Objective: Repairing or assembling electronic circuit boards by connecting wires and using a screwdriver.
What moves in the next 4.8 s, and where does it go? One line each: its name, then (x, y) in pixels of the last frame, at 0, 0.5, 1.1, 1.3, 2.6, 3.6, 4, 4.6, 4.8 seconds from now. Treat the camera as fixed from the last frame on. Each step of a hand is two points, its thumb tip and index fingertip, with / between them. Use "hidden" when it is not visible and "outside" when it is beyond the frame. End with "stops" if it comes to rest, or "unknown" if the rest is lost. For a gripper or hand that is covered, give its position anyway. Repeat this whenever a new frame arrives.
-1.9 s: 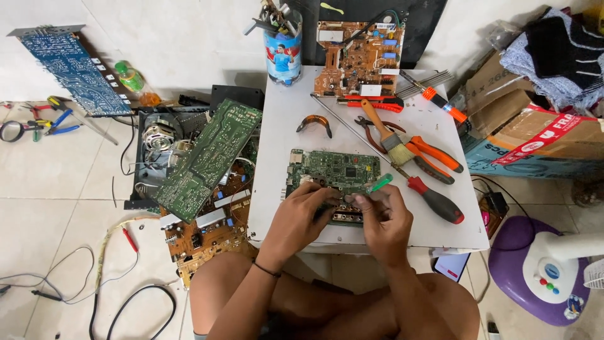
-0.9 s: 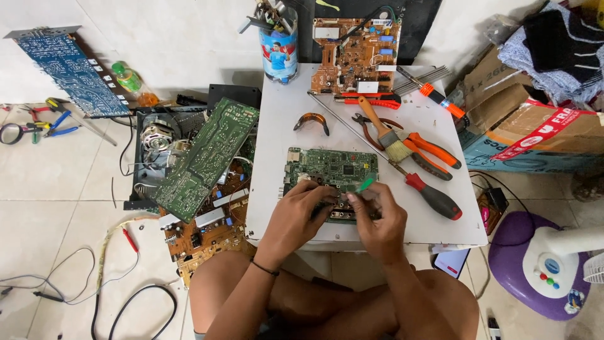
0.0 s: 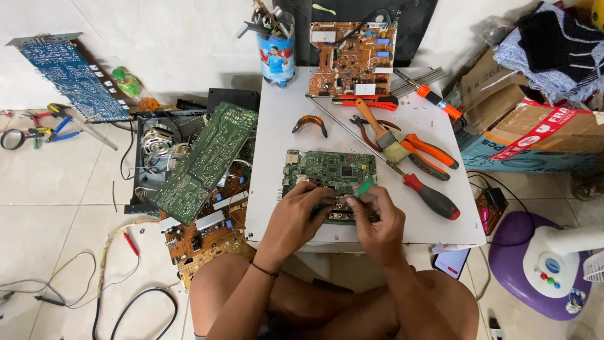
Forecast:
small green-handled screwdriver: (360, 192) (388, 187) (389, 188) (391, 187) (386, 198) (379, 197) (377, 195) (378, 199) (374, 201)
left hand: (327, 209)/(332, 195) (331, 208)/(336, 198) (342, 207)/(343, 198) (341, 207)/(342, 197) (340, 207)/(343, 195) (335, 205)/(342, 196) (338, 209)/(342, 201) (338, 206)/(341, 200) (336, 204)/(340, 198)
right hand: (350, 198)/(359, 199) (374, 195)/(381, 187) (375, 196)/(382, 180) (375, 192)/(393, 170) (385, 200)/(385, 189) (384, 197)/(379, 184) (378, 195)/(375, 186) (381, 200)/(377, 189) (376, 201)/(371, 191)

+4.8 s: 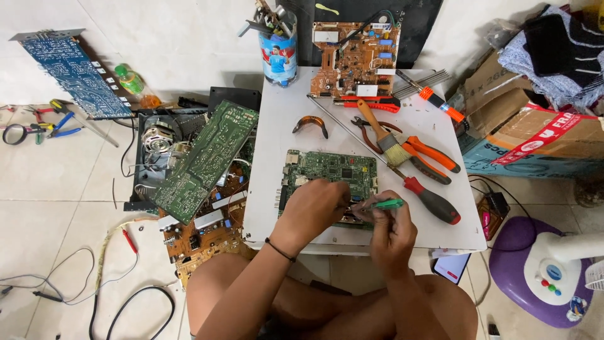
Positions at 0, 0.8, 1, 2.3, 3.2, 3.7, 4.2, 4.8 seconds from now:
small green-handled screwdriver: (377, 205) (379, 203) (383, 200) (377, 210) (399, 198) stops
left hand: (339, 207)/(342, 201) (337, 196)/(346, 187) (338, 203)/(344, 190) (338, 203)/(345, 190) (339, 206)/(346, 196) (348, 216)/(352, 204) (350, 215)/(354, 199) (351, 209)/(356, 199)
right hand: (379, 206)/(374, 195) (375, 204)/(372, 194) (387, 201)/(380, 192) (383, 212)/(378, 195) (408, 201)/(403, 186) (408, 201)/(401, 183) (396, 203)/(388, 188) (401, 203)/(396, 186)

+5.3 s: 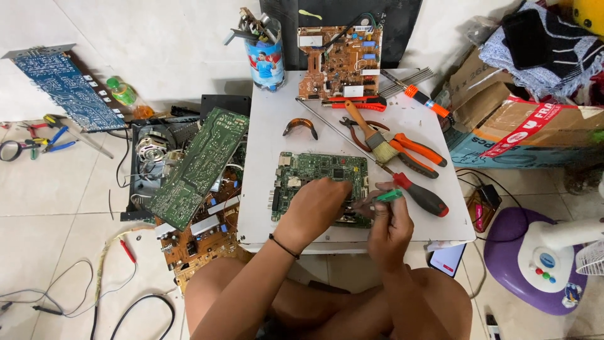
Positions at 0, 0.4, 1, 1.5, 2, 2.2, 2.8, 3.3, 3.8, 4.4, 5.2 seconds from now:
small green-handled screwdriver: (377, 198) (374, 198) (379, 203) (370, 203) (373, 206) (368, 205) (364, 204) (373, 199) (377, 197) (388, 187) (358, 209)
left hand: (335, 201)/(344, 186) (338, 204)/(346, 192) (339, 203)/(340, 203) (342, 208)/(346, 202) (341, 210)/(343, 205) (340, 210)/(342, 205) (339, 207)/(338, 205) (338, 208)/(340, 205) (339, 208)/(343, 204) (313, 208)/(315, 197) (312, 209)/(312, 203)
right hand: (384, 200)/(376, 184) (377, 198)/(373, 184) (384, 204)/(378, 188) (370, 202)/(369, 185) (376, 206)/(373, 190) (374, 206)/(369, 190) (369, 203)/(366, 186) (378, 199)/(372, 183) (381, 197)/(375, 183) (373, 193)/(373, 184) (354, 221)/(355, 210)

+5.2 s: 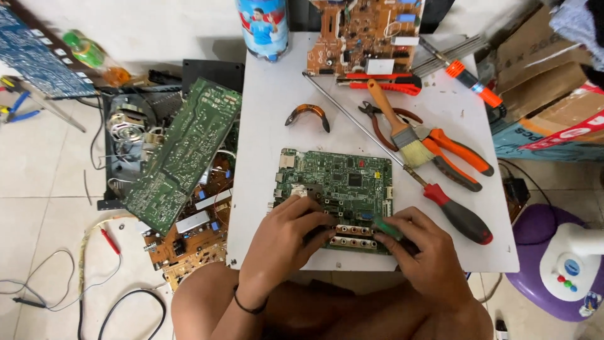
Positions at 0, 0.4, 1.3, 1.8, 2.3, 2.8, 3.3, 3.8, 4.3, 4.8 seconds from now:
small green-handled screwdriver: (387, 229) (386, 231) (386, 245) (386, 243) (390, 234) (408, 167) (412, 176) (413, 189) stops
curved copper wire coil on ferrite core: (309, 110) (309, 110) (309, 110) (309, 110) (309, 110) (309, 110) (309, 76) (329, 84) (308, 78) (310, 85)
left hand: (333, 234)/(333, 225) (334, 225)/(333, 215) (337, 230)/(335, 221) (337, 228)/(335, 219) (339, 230)/(336, 221) (327, 138)/(323, 119) (310, 78)/(311, 66) (327, 82)/(331, 77) (300, 72)/(304, 67) (302, 78)/(312, 69)
right hand: (381, 242)/(382, 227) (385, 245)/(381, 225) (386, 262)/(373, 236) (386, 259)/(374, 235) (388, 251)/(382, 232) (414, 193)/(416, 164) (410, 191)/(413, 162) (339, 101)/(348, 66) (394, 76)/(377, 78) (370, 91)/(375, 74)

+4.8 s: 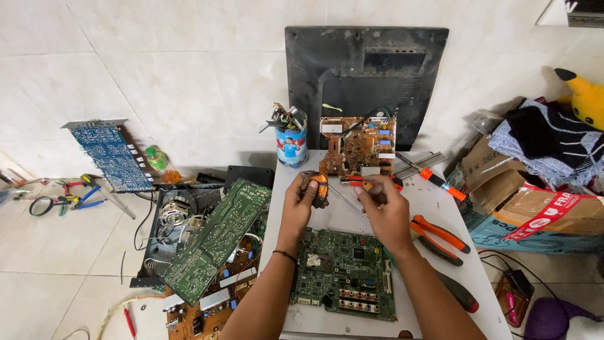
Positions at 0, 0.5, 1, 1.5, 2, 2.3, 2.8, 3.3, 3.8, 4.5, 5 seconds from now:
curved copper wire coil on ferrite core: (319, 186) (306, 177) (287, 172) (300, 175) (291, 172) (282, 173) (287, 174) (309, 180) (318, 182) (305, 183) (318, 186)
left hand: (314, 181)/(320, 175) (298, 176)/(306, 170) (281, 176)/(285, 175) (293, 175)/(294, 171) (284, 173)/(288, 168) (274, 173)/(279, 169) (277, 173)/(281, 166) (303, 176)/(304, 168) (318, 180)/(309, 177) (300, 175)/(305, 172) (322, 178)/(320, 172)
right hand: (360, 190)/(363, 180) (358, 193)/(355, 194) (397, 177)/(377, 177) (354, 199)/(354, 181) (389, 177)/(385, 176) (416, 171)/(411, 171) (378, 184)/(374, 180) (362, 190)/(364, 171) (347, 200)/(345, 196) (344, 211)/(351, 210) (373, 194)/(367, 197)

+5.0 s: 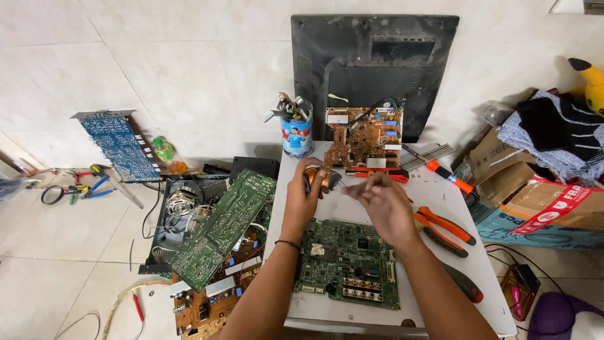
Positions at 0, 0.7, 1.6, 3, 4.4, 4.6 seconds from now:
curved copper wire coil on ferrite core: (320, 178) (304, 172) (285, 174) (336, 196) (306, 175) (304, 174)
left hand: (324, 170)/(323, 164) (300, 163)/(294, 160) (272, 160)/(275, 166) (334, 183)/(337, 175) (302, 172)/(303, 164) (303, 177)/(303, 165)
right hand: (375, 186)/(369, 189) (429, 164)/(429, 152) (397, 171)/(402, 164) (363, 186)/(354, 186) (453, 160)/(456, 161) (535, 161)/(542, 154)

